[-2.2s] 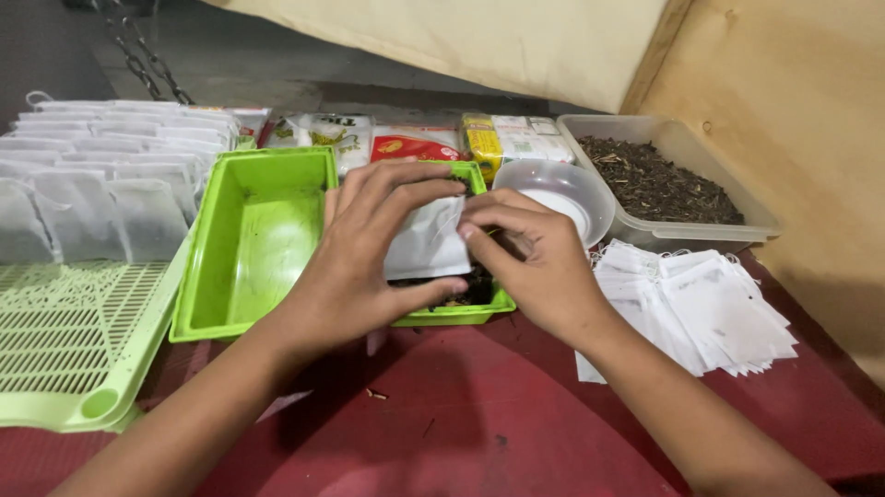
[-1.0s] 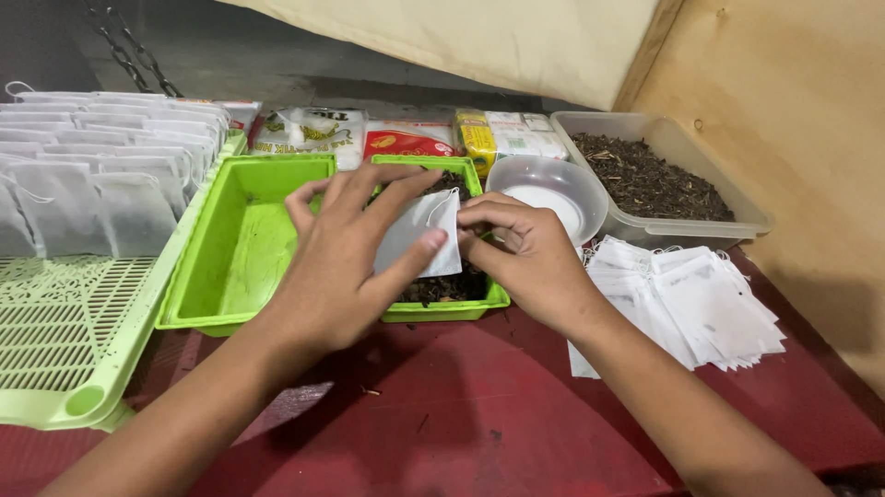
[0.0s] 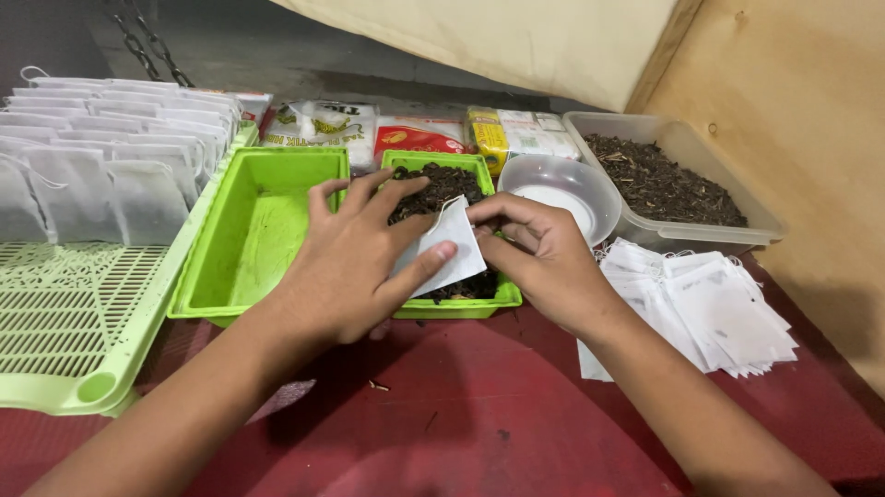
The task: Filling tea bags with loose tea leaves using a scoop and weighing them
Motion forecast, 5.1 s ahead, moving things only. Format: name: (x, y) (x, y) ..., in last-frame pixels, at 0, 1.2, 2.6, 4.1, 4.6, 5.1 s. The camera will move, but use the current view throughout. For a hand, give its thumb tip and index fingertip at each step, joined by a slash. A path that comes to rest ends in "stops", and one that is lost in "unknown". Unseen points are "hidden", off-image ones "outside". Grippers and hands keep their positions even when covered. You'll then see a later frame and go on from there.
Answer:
white drawstring tea bag: (442, 248) (442, 255) (453, 247) (364, 186) (337, 181) (327, 176)
green plastic scoop: hidden hidden hidden (468, 239) (458, 185) (418, 217)
left hand: (444, 252)/(428, 226) (467, 283)/(450, 186) (475, 288)/(465, 187) (359, 161)/(364, 162) (318, 134)/(328, 119) (299, 124)/(314, 109)
right hand: (480, 243)/(459, 224) (477, 250)/(459, 240) (472, 259)/(459, 240) (514, 228)/(512, 218) (525, 190)/(490, 168) (484, 243)/(433, 200)

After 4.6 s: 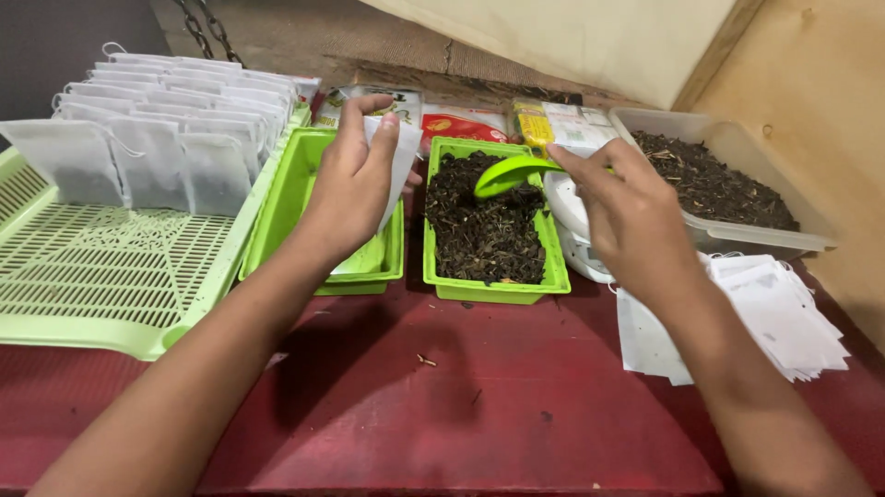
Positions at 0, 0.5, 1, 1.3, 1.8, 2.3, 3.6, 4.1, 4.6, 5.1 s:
white drawstring tea bag: (397, 163) (388, 157) (399, 157) (405, 153) (424, 160) (430, 179) (429, 176) (430, 180) (430, 182) (439, 194)
green plastic scoop: (514, 171) (474, 201) (478, 177) (486, 175) (507, 151) (501, 164) (516, 180) (517, 187) (516, 181) (518, 176)
left hand: (384, 115)/(390, 102) (369, 104)/(379, 91) (372, 111)/(388, 95) (380, 109)/(393, 93) (420, 139)/(430, 124) (455, 185)/(437, 156) (449, 188)/(424, 162) (451, 189)/(424, 169) (450, 190)/(427, 169) (458, 210)/(438, 174)
right hand: (582, 178)/(549, 154) (538, 230)/(491, 184) (540, 196)/(511, 158) (542, 193)/(510, 161) (554, 147)/(533, 136) (545, 145)/(514, 146) (550, 160)/(518, 167) (541, 167)/(522, 180) (540, 165)/(522, 180) (554, 156)/(534, 169)

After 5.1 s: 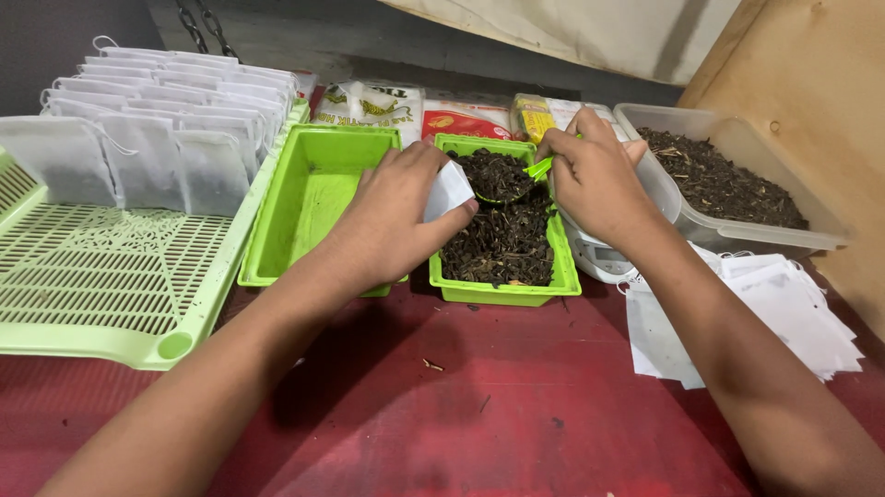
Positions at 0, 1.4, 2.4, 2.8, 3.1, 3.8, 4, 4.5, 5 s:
white drawstring tea bag: (448, 192) (452, 201) (469, 201) (468, 193) (474, 183) (462, 162) (458, 166) (448, 186) (466, 197)
green plastic scoop: (527, 174) (521, 171) (518, 159) (510, 139) (508, 131) (527, 113) (540, 121) (516, 182) hidden
left hand: (468, 208)/(447, 171) (468, 226)/(464, 170) (476, 241)/(474, 133) (470, 223)/(468, 115) (466, 195)/(460, 145) (460, 183)/(466, 133) (457, 178)/(461, 142) (452, 178)/(436, 165) (472, 190)/(445, 178)
right hand: (564, 153)/(543, 167) (556, 146)/(531, 167) (545, 146)/(520, 146) (529, 106)/(523, 101) (537, 106)/(533, 107) (574, 109)/(585, 101) (598, 121)/(608, 116) (550, 192)/(557, 191) (515, 210)/(507, 204)

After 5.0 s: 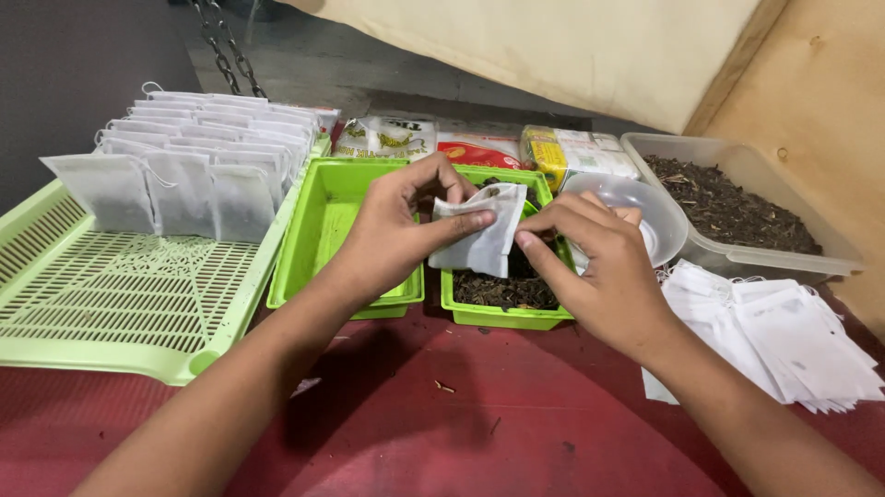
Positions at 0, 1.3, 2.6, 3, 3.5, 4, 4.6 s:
white drawstring tea bag: (477, 229) (518, 217) (521, 192) (526, 205) (524, 211) stops
left hand: (483, 223)/(458, 213) (504, 272)/(495, 239) (494, 245)/(507, 224) (503, 260)/(507, 226) (495, 261)/(502, 239) (490, 259)/(501, 234) (496, 260)/(490, 241)
right hand: (523, 241)/(516, 236) (552, 216)/(561, 219) (524, 236)/(530, 234) (524, 248)/(527, 221) (521, 259)/(519, 228) (527, 258)/(521, 230) (525, 247)/(521, 222)

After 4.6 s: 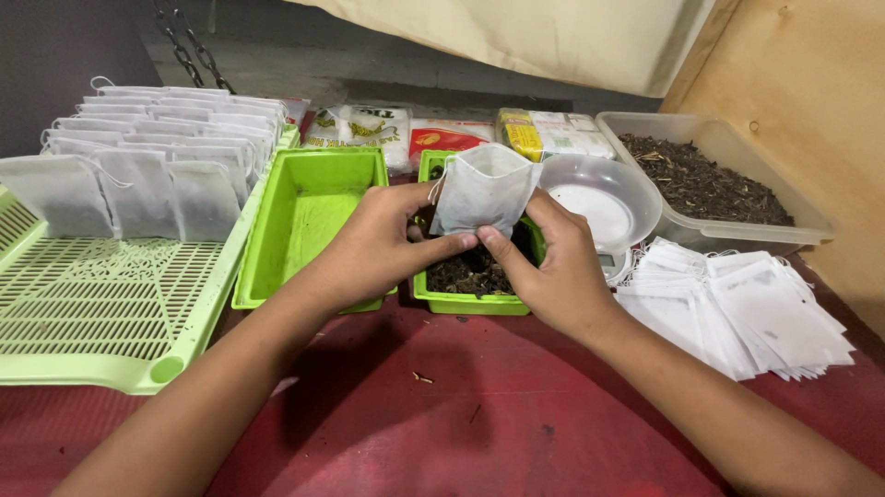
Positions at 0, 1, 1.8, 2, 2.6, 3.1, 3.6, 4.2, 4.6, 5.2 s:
white drawstring tea bag: (484, 192) (479, 192) (483, 205) (486, 206) (482, 213) (482, 216) (477, 228) (486, 211) (480, 185) (485, 197)
left hand: (462, 243)/(455, 224) (457, 236)/(454, 211) (459, 231)/(461, 214) (461, 225)/(451, 214) (465, 223)/(450, 221) (475, 230)/(460, 215) (463, 230)/(456, 228) (467, 245)/(465, 217) (470, 214)/(472, 191) (469, 235)/(470, 204)
right hand: (490, 229)/(484, 204) (492, 229)/(478, 201) (497, 217)/(479, 206) (496, 215)/(484, 213) (490, 219)/(484, 226) (493, 228)/(485, 218) (487, 233)/(482, 234) (494, 223)/(483, 209) (488, 229)/(482, 203) (499, 228)/(484, 211)

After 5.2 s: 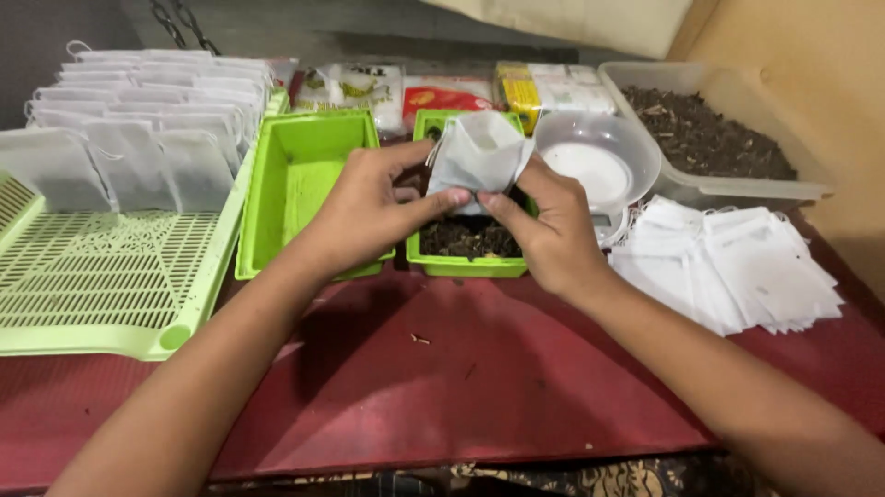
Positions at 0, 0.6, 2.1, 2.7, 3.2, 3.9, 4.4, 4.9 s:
white drawstring tea bag: (476, 162) (476, 144) (471, 141) (472, 157) (469, 172) (471, 178) (463, 191) (464, 198)
left hand: (460, 202)/(461, 169) (466, 204)/(462, 153) (458, 205)/(448, 187) (455, 187)/(444, 180) (455, 193)/(454, 160) (454, 209)/(453, 179) (457, 210)/(452, 197) (449, 222)/(448, 203)
right hand: (490, 194)/(475, 176) (486, 194)/(476, 172) (495, 193)/(477, 163) (495, 188)/(469, 166) (487, 190)/(474, 175) (487, 187)/(478, 179) (480, 195)/(481, 199) (472, 201)/(486, 207)

